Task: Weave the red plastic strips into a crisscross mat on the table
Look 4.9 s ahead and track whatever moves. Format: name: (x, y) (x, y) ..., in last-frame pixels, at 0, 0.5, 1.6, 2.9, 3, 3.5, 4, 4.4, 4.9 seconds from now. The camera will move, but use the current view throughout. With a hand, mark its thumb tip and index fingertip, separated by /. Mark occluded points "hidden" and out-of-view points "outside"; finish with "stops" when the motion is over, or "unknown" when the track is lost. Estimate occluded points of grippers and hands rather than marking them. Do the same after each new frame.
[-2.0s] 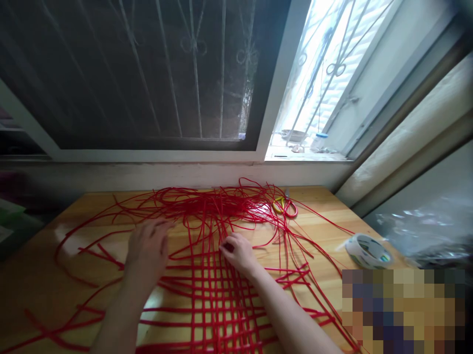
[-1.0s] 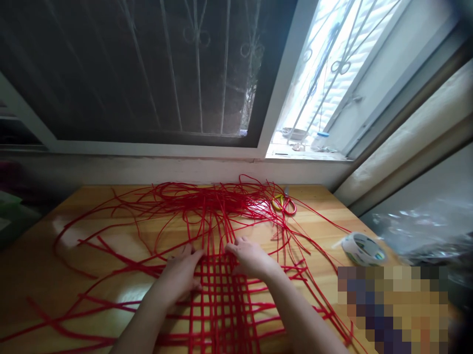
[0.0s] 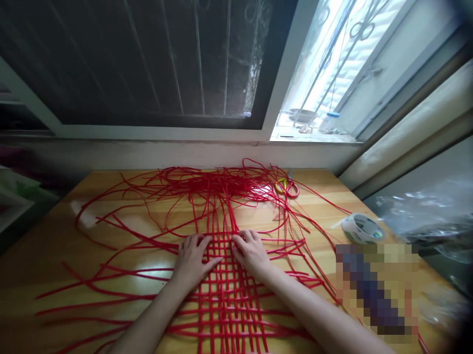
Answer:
woven red strip mat: (224, 277) (224, 278) (224, 279) (226, 294) stops
left hand: (218, 257)/(212, 239) (219, 257)/(212, 236) (190, 228)/(187, 221) (217, 240)/(213, 242) (208, 231)/(202, 235) (198, 235)/(193, 239) (223, 264)/(225, 248) (214, 323)/(206, 285) (223, 325)/(219, 281)
right hand: (235, 246)/(232, 240) (232, 247)/(231, 233) (235, 244)/(236, 235) (307, 227)/(296, 217) (312, 216)/(305, 209) (283, 221)/(282, 201) (236, 252)/(233, 256) (252, 283)/(244, 278) (246, 286)/(238, 282)

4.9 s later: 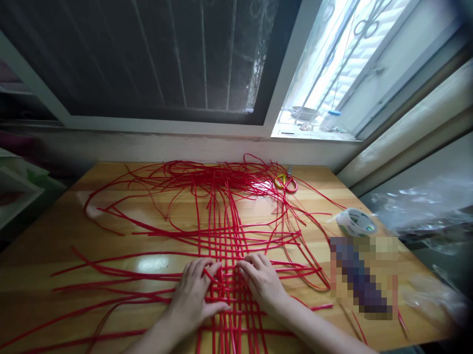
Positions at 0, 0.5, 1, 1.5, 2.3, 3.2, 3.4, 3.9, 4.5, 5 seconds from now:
left hand: (223, 303)/(220, 265) (229, 299)/(228, 267) (225, 293)/(222, 256) (223, 280)/(221, 258) (223, 274)/(214, 244) (220, 269)/(212, 237) (221, 265)/(213, 238) (221, 263)/(216, 248) (217, 253)/(212, 231) (219, 254)/(213, 243)
right hand: (244, 270)/(237, 266) (241, 275)/(233, 269) (242, 263)/(233, 255) (241, 265)/(231, 256) (241, 256)/(233, 247) (241, 251)/(232, 240) (240, 246)/(231, 237) (238, 248)/(233, 247) (242, 239)/(235, 231) (243, 239)/(235, 233)

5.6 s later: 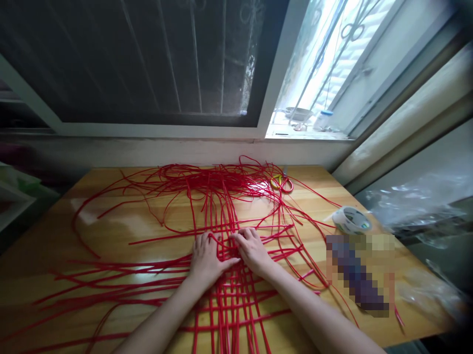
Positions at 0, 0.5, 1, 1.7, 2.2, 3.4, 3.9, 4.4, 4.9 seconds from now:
left hand: (233, 258)/(221, 237) (234, 259)/(234, 235) (232, 258)/(233, 235) (229, 259)/(233, 240) (197, 244)/(202, 240) (194, 279)/(201, 251) (210, 273)/(208, 241) (234, 269)/(212, 240) (230, 258)/(222, 233)
right hand: (240, 243)/(231, 237) (240, 245)/(235, 236) (241, 246)/(235, 237) (239, 247)/(235, 244) (235, 252)/(230, 237) (233, 253)/(228, 238) (232, 251)/(228, 237) (232, 250)/(226, 235) (238, 244)/(231, 229)

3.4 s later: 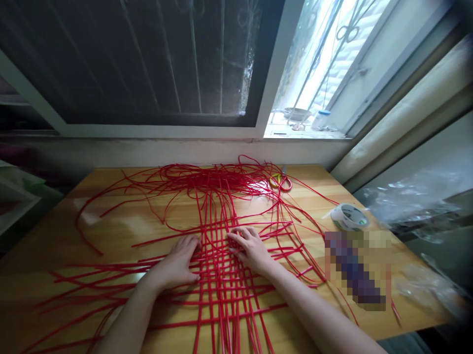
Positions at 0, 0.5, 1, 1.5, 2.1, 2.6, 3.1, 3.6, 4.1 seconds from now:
left hand: (195, 275)/(202, 248) (210, 268)/(208, 238) (234, 265)/(212, 238) (230, 255)/(222, 230) (229, 249)/(221, 230) (228, 249)/(219, 234) (228, 241)/(219, 222) (228, 241)/(218, 232) (229, 244)/(226, 232)
right hand: (233, 250)/(228, 235) (232, 248)/(228, 234) (232, 247)/(226, 233) (238, 241)/(231, 226) (241, 233)/(236, 229) (243, 233)/(238, 231) (237, 223)/(231, 221) (240, 224)/(236, 225) (238, 228)/(232, 226)

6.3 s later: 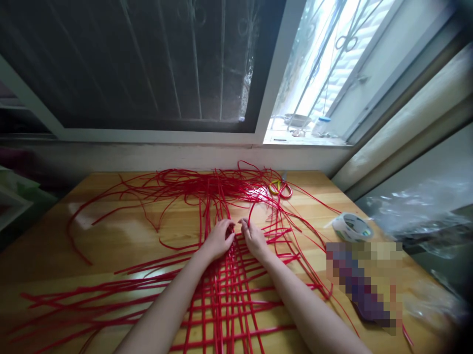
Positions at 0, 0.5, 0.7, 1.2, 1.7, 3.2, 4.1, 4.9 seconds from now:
woven red strip mat: (225, 281) (222, 276) (220, 274) (221, 275) (220, 275) (225, 272) (223, 249) (223, 249)
bunch of loose red strips: (211, 185) (211, 185) (211, 185) (211, 185) (211, 185) (211, 185) hidden (280, 145)
single red plastic strip: (250, 216) (233, 225) (232, 221) (233, 227) (243, 206) (245, 210) (244, 209) (239, 209)
left hand: (234, 234)/(237, 227) (232, 225)/(231, 231) (227, 220)/(228, 223) (226, 229)/(233, 215) (234, 232)/(235, 217) (229, 227)/(228, 213) unknown
right hand: (244, 222)/(239, 224) (234, 230)/(232, 227) (237, 227)/(235, 229) (233, 233)/(230, 222) (243, 211)/(242, 214) (243, 215)/(241, 210) (243, 215)/(242, 211) (239, 216)/(236, 212)

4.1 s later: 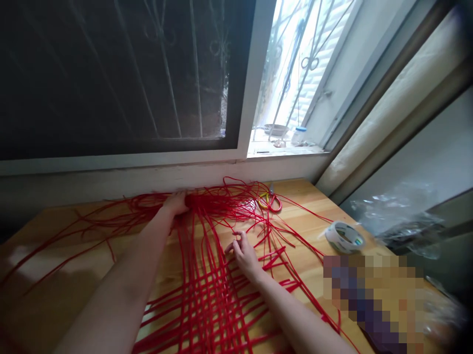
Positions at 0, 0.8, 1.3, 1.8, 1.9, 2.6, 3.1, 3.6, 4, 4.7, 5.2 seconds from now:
woven red strip mat: (209, 308) (209, 308) (209, 308) (209, 308) (210, 320) (215, 334) (214, 326) (213, 327) (212, 330) stops
bunch of loose red strips: hidden (264, 162) (273, 190) (268, 193) stops
single red plastic strip: (235, 233) (229, 234) (231, 236) (234, 237) (235, 237) (227, 241) (225, 235) (227, 242) (227, 243) (220, 254) (216, 255)

